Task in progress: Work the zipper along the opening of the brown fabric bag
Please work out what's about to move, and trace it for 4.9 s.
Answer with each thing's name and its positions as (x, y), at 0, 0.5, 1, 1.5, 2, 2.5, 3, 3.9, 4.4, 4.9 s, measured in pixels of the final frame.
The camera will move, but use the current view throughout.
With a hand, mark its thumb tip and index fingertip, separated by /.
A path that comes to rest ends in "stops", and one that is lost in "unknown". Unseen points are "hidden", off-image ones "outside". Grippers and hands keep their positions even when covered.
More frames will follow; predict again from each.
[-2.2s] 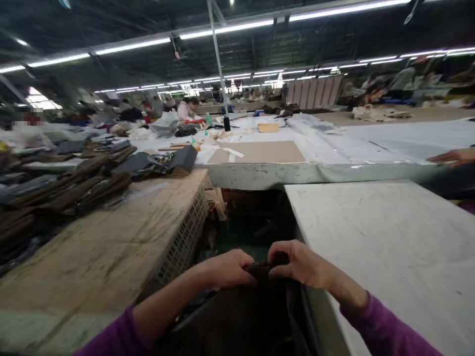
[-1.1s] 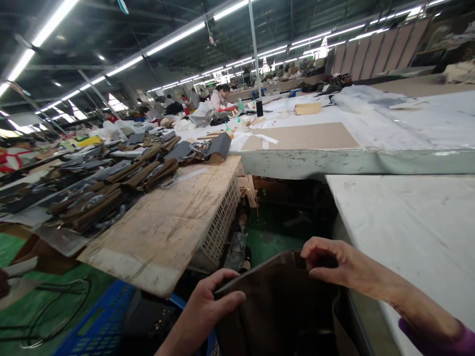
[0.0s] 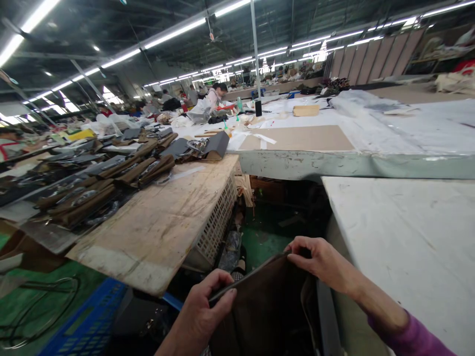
brown fabric bag: (269, 309) (269, 311) (276, 309) (283, 307) (287, 305) (290, 304) (287, 303) (310, 290) (305, 283) (323, 293)
left hand: (239, 290)/(235, 295) (238, 285)/(240, 296) (255, 271)/(259, 275) (270, 269)/(274, 273) (281, 262)/(286, 265) (283, 269)/(282, 274) (285, 266)/(281, 274) (277, 248)/(272, 251) (272, 243)/(281, 235) (310, 251)/(309, 247)
right hand: (292, 256)/(291, 259) (291, 260)/(299, 267) (288, 262)/(294, 269) (290, 260)/(294, 267) (290, 262)/(294, 267) (293, 261)/(296, 267) (289, 258)/(292, 264) (392, 333)/(386, 330) (353, 312)/(358, 295) unknown

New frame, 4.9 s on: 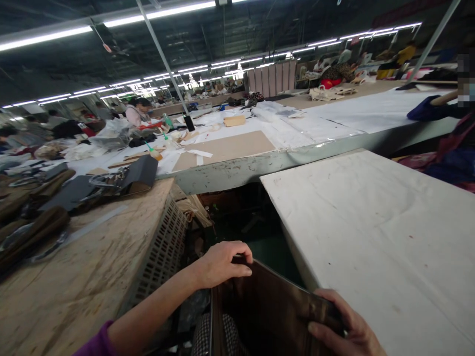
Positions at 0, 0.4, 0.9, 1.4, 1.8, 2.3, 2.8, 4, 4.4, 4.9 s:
brown fabric bag: (269, 314) (269, 314) (270, 316) (274, 315) (278, 317) (278, 327) (267, 328) (272, 327) (261, 327) (255, 327)
left hand: (250, 272)/(250, 266) (253, 268)/(246, 272) (250, 268)/(245, 273) (251, 267)/(245, 272) (253, 265)/(246, 271) (252, 268)/(247, 278) (252, 285)/(247, 292) (249, 276)/(246, 284) (239, 291)/(240, 286) (225, 295)/(226, 288)

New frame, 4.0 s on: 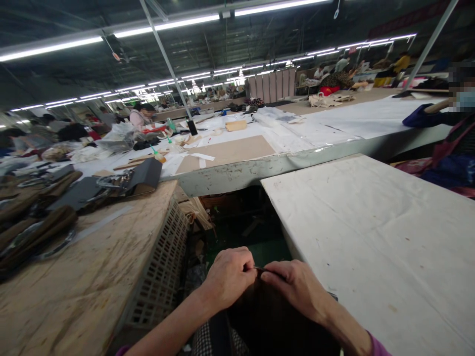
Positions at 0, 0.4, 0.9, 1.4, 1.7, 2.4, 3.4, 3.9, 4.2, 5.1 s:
brown fabric bag: (273, 318) (262, 319) (256, 318) (261, 318) (263, 317) (268, 314) (268, 323) (264, 317) (265, 316) (284, 319)
left hand: (251, 271)/(249, 279) (241, 285)/(243, 281) (229, 288)/(229, 282) (231, 286)/(237, 279) (232, 282)/(239, 283) (233, 274)/(231, 279) (232, 285)/(231, 280) (229, 287)/(227, 285) (223, 277)/(221, 273) (253, 271)/(254, 270)
right hand: (265, 273)/(265, 281) (258, 273)/(255, 282) (261, 272)/(253, 275) (264, 270)/(256, 271) (265, 269)/(257, 269) (268, 269)/(261, 271) (244, 276)/(240, 278) (249, 273)/(243, 267) (250, 275)/(251, 281) (268, 279)/(265, 273)

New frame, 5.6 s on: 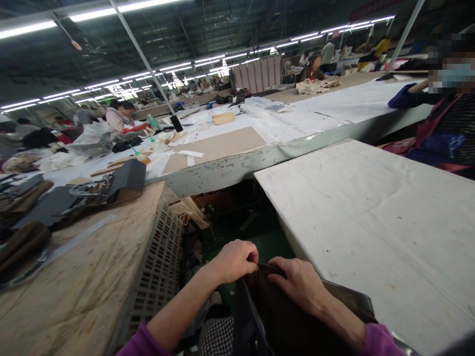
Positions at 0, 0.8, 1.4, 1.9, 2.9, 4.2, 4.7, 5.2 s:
left hand: (255, 269)/(256, 270) (257, 273)/(259, 272) (258, 269)/(258, 272) (257, 266)/(257, 270) (255, 273)/(254, 277) (256, 269)/(254, 262) (249, 272)/(249, 272) (245, 274)/(252, 276)
right hand: (273, 276)/(269, 269) (275, 276)/(270, 270) (276, 275)/(271, 271) (279, 267)/(271, 271) (279, 272)/(273, 275) (279, 274)/(274, 280) (265, 271)/(258, 269) (258, 272)/(257, 281)

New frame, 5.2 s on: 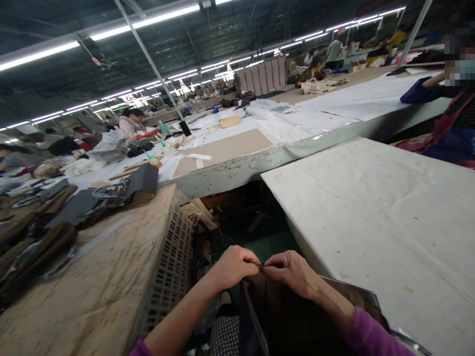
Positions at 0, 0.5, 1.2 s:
right hand: (268, 269)/(267, 279) (281, 270)/(277, 279) (279, 269)/(279, 283)

